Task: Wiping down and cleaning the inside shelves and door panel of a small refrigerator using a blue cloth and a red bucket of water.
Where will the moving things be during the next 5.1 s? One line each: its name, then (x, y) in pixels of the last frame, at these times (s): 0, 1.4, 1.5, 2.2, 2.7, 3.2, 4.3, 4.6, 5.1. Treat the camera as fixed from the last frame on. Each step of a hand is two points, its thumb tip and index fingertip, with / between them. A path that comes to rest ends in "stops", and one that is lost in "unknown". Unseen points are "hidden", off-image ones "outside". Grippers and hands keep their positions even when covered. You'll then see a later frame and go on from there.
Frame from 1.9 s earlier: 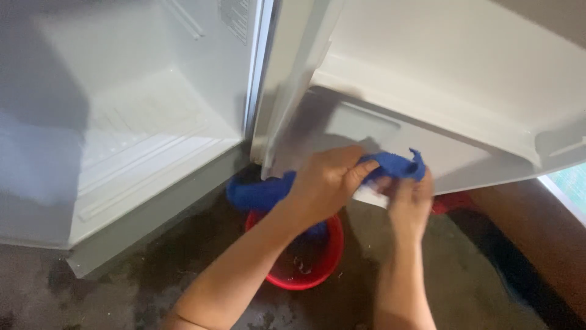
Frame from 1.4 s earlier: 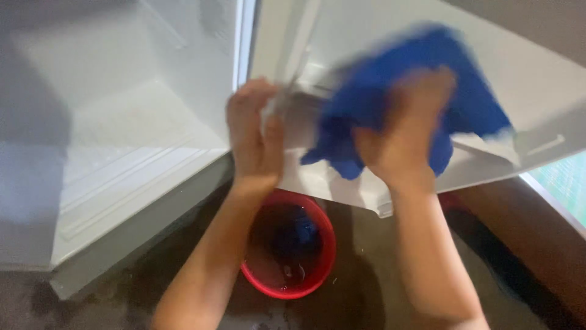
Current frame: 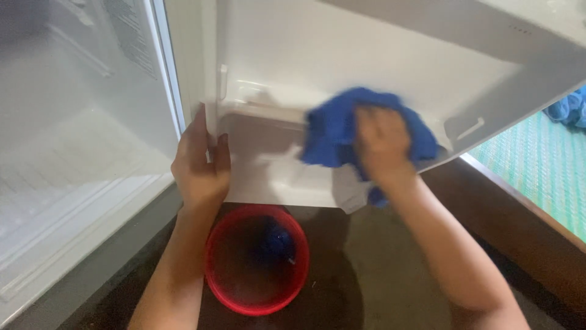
blue cleaning cloth: (366, 136) (438, 86) (438, 90) (405, 158) (292, 121) (372, 126) (404, 145) (343, 153) (279, 138)
left hand: (221, 136)/(201, 104) (215, 137)/(196, 110) (214, 139)/(194, 111) (221, 146)/(202, 114) (217, 145)/(192, 122) (223, 143)/(206, 113) (222, 138)/(203, 102) (224, 137)/(202, 100) (217, 135)/(190, 98)
right hand: (362, 122)/(360, 107) (432, 85)/(454, 66) (418, 82)/(462, 71) (413, 173)/(421, 163) (299, 130)/(295, 107) (384, 137)/(393, 103) (406, 158)/(398, 129) (332, 158)/(351, 132) (243, 151)/(247, 131)

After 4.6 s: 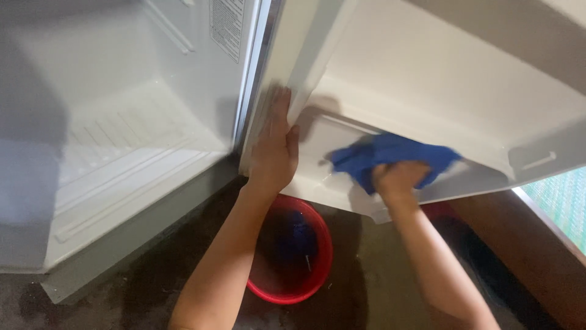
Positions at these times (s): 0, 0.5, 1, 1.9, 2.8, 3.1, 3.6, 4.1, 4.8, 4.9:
blue cleaning cloth: (392, 159) (328, 134) (407, 170) (301, 180) (292, 68) (267, 92) outside (251, 22) outside outside
left hand: (295, 129)/(283, 90) (289, 126)/(275, 87) (290, 130)/(274, 93) (273, 182)/(264, 158) (316, 94)/(300, 49) (288, 125)/(278, 108) outside (273, 56)/(257, 28) (532, 15)/(518, 2) outside
right hand: (380, 162)/(404, 139) (291, 141)/(297, 122) (336, 169)/(343, 158) (295, 179)/(297, 172) (396, 160)/(393, 152) (338, 114)/(337, 104) (350, 109)/(347, 104) (355, 127)/(364, 99) (400, 179)/(406, 144) (405, 181)/(407, 145)

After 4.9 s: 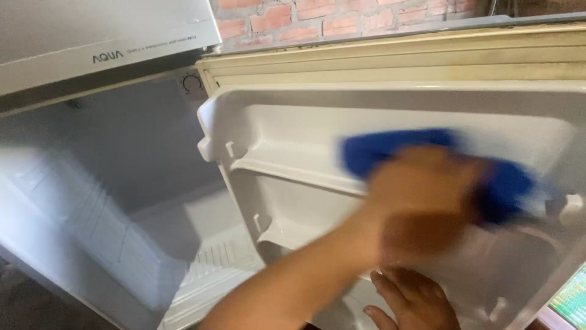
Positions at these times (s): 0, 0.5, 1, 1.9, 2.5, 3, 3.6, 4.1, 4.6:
blue cleaning cloth: (435, 170) (286, 146) (470, 172) (465, 186) (477, 57) (295, 92) (442, 73) (291, 83) (216, 153)
left hand: (462, 204)/(486, 168) (305, 150)/(298, 147) (544, 207)/(531, 198) (518, 231)/(519, 207) (445, 106)/(512, 17) (307, 95)/(348, 70) (503, 79)/outside (297, 93)/(316, 33) (218, 159)/(205, 145)
right hand: (369, 313)/(373, 272) (381, 317)/(383, 284) (518, 288)/outside (526, 294)/(584, 256) (527, 298)/outside (534, 299)/outside (536, 298)/outside (528, 297)/outside (523, 298)/(582, 265)

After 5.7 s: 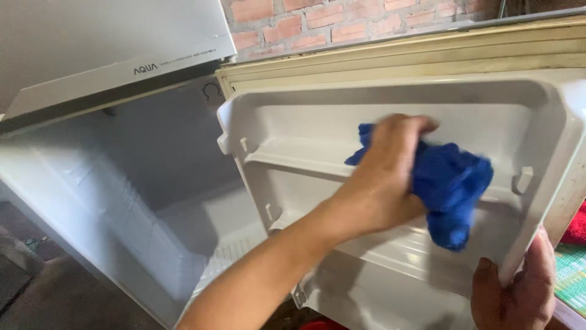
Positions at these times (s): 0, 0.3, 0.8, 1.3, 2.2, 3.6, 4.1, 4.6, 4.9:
blue cleaning cloth: (440, 182) (297, 136) (436, 172) (264, 134) (411, 215) (442, 180) (412, 190) (424, 184) (423, 211)
left hand: (427, 200)/(429, 116) (275, 126)/(279, 124) (439, 194)/(445, 158) (265, 146)/(254, 114) (420, 251)/(447, 238) (469, 205)/(501, 186) (416, 209)/(433, 189) (441, 160)/(437, 137) (476, 175)/(478, 163)
right hand: (492, 260)/(532, 228) (484, 256)/(533, 227) (486, 263)/(527, 233) (485, 262)/(526, 233) (489, 265)/(525, 235) (487, 264)/(523, 235) stops

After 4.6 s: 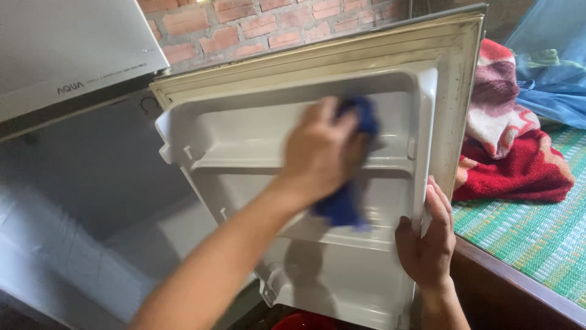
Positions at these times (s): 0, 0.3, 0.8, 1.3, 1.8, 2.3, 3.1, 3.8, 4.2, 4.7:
blue cleaning cloth: (350, 160) (356, 184) (353, 145) (344, 174) (245, 170) (250, 187) (235, 170) (285, 213) (342, 217) (309, 216)
left hand: (359, 138)/(353, 120) (389, 147)/(391, 138) (354, 136)/(355, 126) (380, 177)/(388, 162) (242, 173)/(253, 157) (280, 146)/(269, 152) (235, 170)/(240, 151) (303, 166)/(277, 153) (383, 225)/(389, 215) (337, 236)/(339, 228)
right hand: (409, 218)/(427, 188) (409, 219)/(426, 188) (408, 218)/(426, 188) (405, 222)/(421, 191) (403, 219)/(420, 188) (404, 220)/(419, 191) (399, 216)/(417, 188) (400, 212)/(420, 184) (404, 213)/(421, 185) (398, 216)/(414, 189)

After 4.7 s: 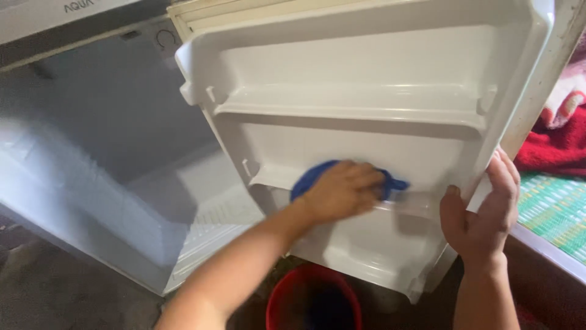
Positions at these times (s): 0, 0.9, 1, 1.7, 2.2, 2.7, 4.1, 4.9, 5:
blue cleaning cloth: (341, 182) (311, 208) (331, 232) (246, 141) (293, 193) (250, 189) outside (352, 67) (410, 53)
left hand: (372, 205)/(375, 197) (325, 181)/(322, 180) (330, 202)/(330, 208) (231, 165)/(245, 155) (228, 173)/(248, 156) (229, 188)/(264, 170) (264, 209)/(248, 170) (273, 193)/(257, 161) (271, 186)/(261, 163)
right hand: (458, 186)/(491, 154) (461, 194)/(486, 168) (442, 206)/(464, 182) (257, 144)/(246, 115) (287, 171)/(282, 159) (249, 180)/(260, 163) (287, 18)/outside (354, 106)/(359, 86) (418, 111)/(416, 90)

